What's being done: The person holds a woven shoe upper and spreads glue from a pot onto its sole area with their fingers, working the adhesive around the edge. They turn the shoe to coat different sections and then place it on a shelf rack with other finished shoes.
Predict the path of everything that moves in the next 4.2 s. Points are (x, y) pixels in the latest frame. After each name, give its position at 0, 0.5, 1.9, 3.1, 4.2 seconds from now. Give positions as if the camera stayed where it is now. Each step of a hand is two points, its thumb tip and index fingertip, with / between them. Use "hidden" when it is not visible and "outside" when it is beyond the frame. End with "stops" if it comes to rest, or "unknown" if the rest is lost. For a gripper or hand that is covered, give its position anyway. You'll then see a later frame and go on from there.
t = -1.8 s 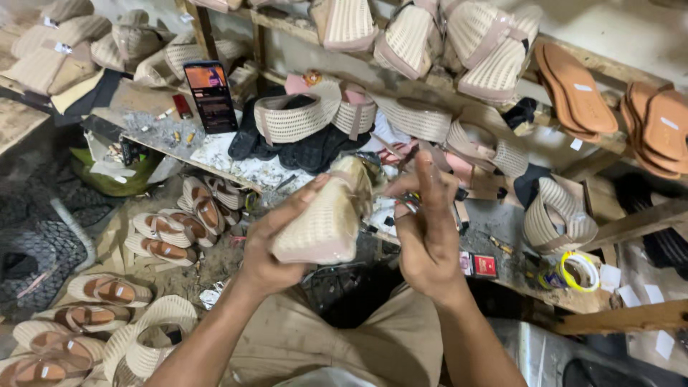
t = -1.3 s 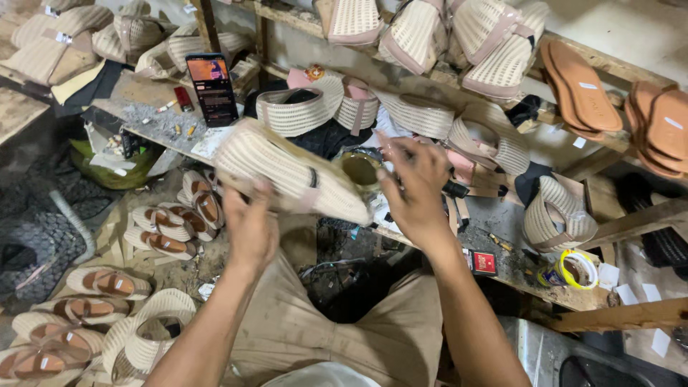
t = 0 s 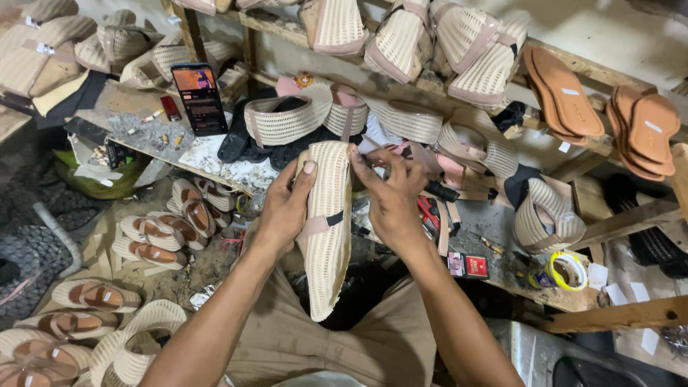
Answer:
cream woven shoe on a last: (326, 224) (326, 235) (300, 241) (314, 232) (339, 231)
left hand: (311, 168)/(320, 159) (315, 172)/(325, 170) (290, 176)/(318, 184) (300, 203)/(303, 180) (332, 210)/(316, 174)
right hand: (378, 189)/(349, 159) (386, 183)/(355, 165) (365, 208)/(327, 192) (369, 205)/(358, 179) (373, 243)/(362, 213)

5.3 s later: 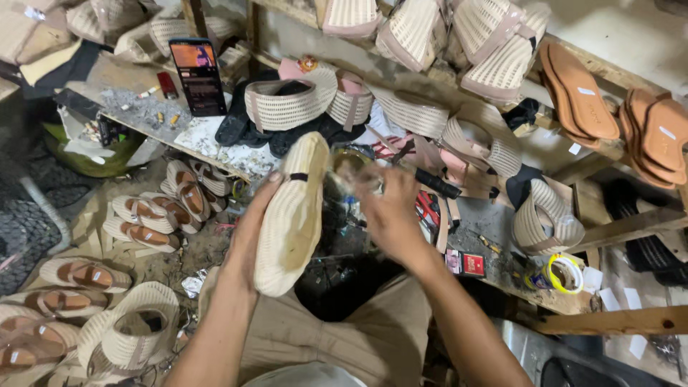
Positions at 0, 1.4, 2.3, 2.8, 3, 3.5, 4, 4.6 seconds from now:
cream woven shoe on a last: (292, 213) (323, 206) (286, 201) (325, 191) (327, 192) (326, 200) (293, 199) (313, 195)
left hand: (281, 189)/(289, 178) (313, 182)/(305, 152) (263, 176)/(295, 165) (311, 170)/(310, 152) (314, 168)/(308, 150) (318, 173)/(309, 155) (278, 167)/(304, 168) (299, 167)/(299, 162)
right hand: (361, 203)/(346, 186) (357, 248)/(326, 238) (362, 172)/(368, 170) (365, 233)/(339, 199) (365, 234)/(332, 212) (358, 241)/(326, 226) (352, 204)/(343, 181) (353, 229)/(337, 196)

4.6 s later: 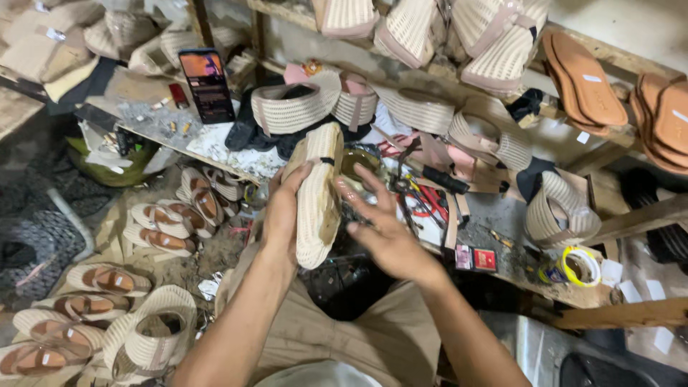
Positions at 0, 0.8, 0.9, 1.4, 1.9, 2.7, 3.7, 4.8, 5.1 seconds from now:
cream woven shoe on a last: (318, 193) (334, 194) (332, 193) (324, 192) (313, 188) (329, 169) (290, 180) (341, 190) (353, 199)
left hand: (304, 166)/(304, 162) (323, 162)/(321, 155) (320, 165)/(317, 157) (309, 161)/(320, 156) (289, 159)/(306, 150) (285, 160)/(306, 154) (317, 218)/(257, 157) (354, 237)/(325, 169) (356, 245)/(341, 178)
right hand: (359, 225)/(341, 193) (371, 222)/(346, 194) (367, 226)/(335, 214) (360, 241)/(325, 234) (343, 252)/(330, 248) (340, 209)/(396, 185) (360, 174)/(366, 166) (403, 211)/(371, 179) (391, 206)/(359, 169)

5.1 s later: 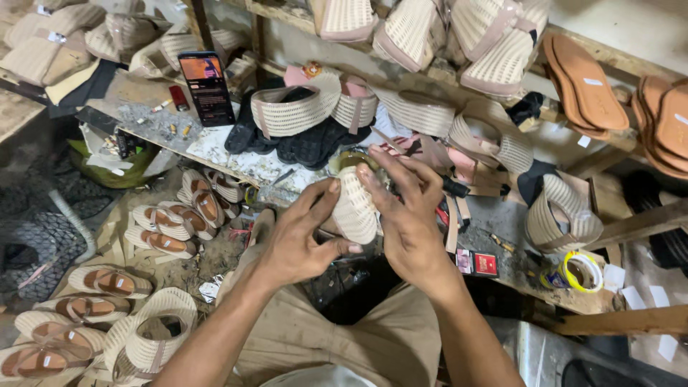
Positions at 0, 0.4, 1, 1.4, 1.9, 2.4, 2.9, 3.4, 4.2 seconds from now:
cream woven shoe on a last: (351, 204) (351, 212) (341, 218) (339, 221) (345, 218) (323, 218) (340, 202) (429, 136) outside
left hand: (354, 250)/(339, 184) (357, 267)/(335, 173) (343, 253)/(321, 159) (338, 250)/(318, 156) (338, 248)/(327, 170) (293, 172)/(339, 165) (293, 187)/(338, 165) (360, 265)/(378, 216) (596, 152)/(622, 119)
right hand: (389, 212)/(357, 175) (393, 198)/(361, 186) (385, 218)/(361, 220) (388, 218)/(356, 229) (412, 183)/(384, 153) (382, 217)/(343, 200) (356, 263)/(337, 238) (406, 228)/(505, 196) (405, 264)/(432, 237)

